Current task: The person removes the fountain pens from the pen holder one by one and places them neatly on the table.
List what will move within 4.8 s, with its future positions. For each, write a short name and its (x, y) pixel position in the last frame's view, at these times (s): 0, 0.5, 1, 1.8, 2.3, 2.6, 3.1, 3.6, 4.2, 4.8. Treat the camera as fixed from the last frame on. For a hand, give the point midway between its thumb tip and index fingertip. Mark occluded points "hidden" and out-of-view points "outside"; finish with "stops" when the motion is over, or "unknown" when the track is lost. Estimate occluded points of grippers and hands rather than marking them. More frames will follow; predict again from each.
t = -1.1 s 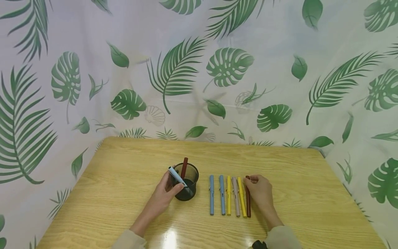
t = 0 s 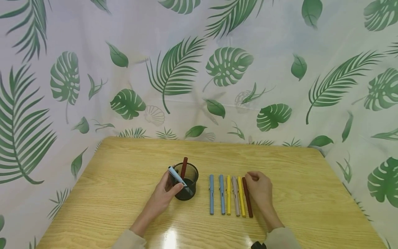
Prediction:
dark red fountain pen: (183, 171) (183, 171) (183, 171) (183, 171) (182, 172) (189, 171) (202, 164) (230, 163) (274, 171) (282, 179)
right hand: (249, 170) (234, 164) (213, 159) (190, 155) (188, 159) (195, 157) (215, 154) (241, 150) (279, 156) (283, 161)

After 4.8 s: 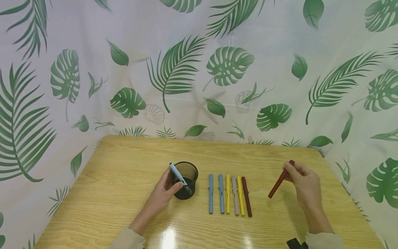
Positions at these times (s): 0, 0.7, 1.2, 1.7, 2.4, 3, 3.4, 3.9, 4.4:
dark red fountain pen: (281, 179) (269, 188) (262, 193) (257, 196) (257, 198) stops
right hand: (282, 161) (269, 167) (262, 171) (256, 174) (254, 174) (253, 175) (255, 173) (252, 163) (231, 158)

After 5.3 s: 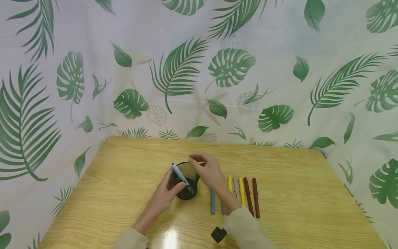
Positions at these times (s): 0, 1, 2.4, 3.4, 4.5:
light blue fountain pen: (183, 178) (183, 176) (226, 162) (285, 179) (274, 193)
right hand: (196, 156) (185, 161) (240, 152) (291, 164) (274, 173)

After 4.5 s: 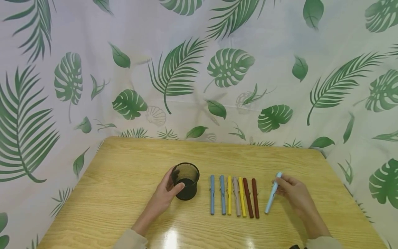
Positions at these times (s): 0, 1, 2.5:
light blue fountain pen: (273, 193) (265, 200) (263, 199)
right hand: (274, 173) (266, 178) (267, 177)

